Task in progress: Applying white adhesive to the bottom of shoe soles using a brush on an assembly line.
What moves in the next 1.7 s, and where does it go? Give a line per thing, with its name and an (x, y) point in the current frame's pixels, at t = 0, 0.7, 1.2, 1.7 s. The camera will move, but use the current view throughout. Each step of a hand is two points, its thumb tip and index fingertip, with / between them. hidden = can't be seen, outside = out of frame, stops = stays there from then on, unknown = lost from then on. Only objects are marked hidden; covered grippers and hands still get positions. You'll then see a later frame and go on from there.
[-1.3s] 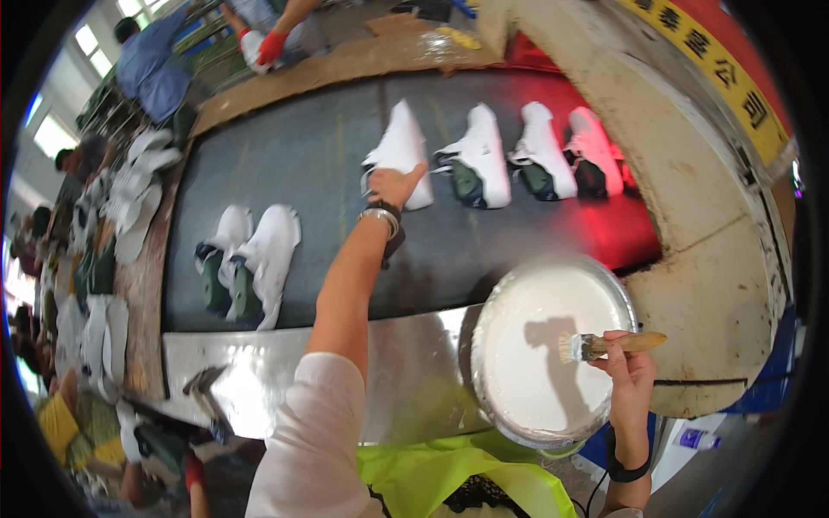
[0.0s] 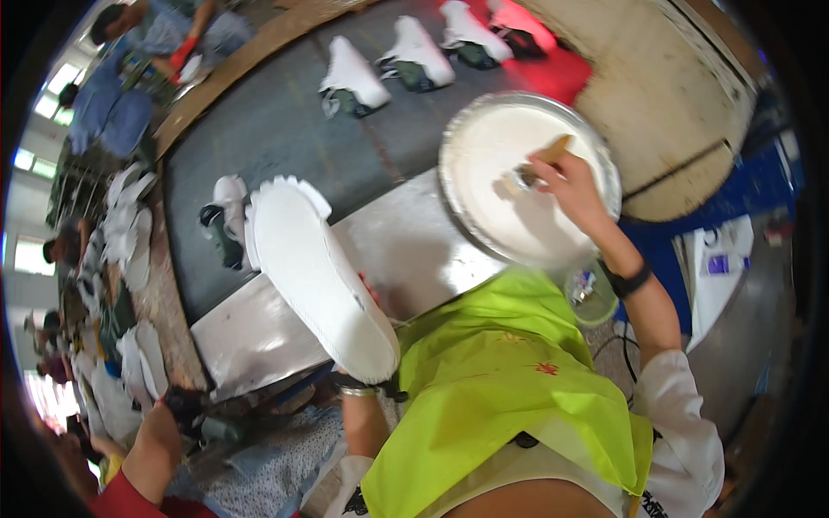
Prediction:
white and green sneaker: (317, 278) (440, 272) (437, 272) (445, 275)
wooden-handled glue brush: (540, 162) (529, 152) (509, 173) (466, 141)
left hand: (326, 301)/(357, 277) (408, 263)/(438, 247) (418, 273)/(443, 263) (410, 280)/(440, 267)
right hand: (535, 161)/(529, 159) (526, 149)/(520, 146) (500, 171)/(502, 184) (461, 135)/(460, 150)

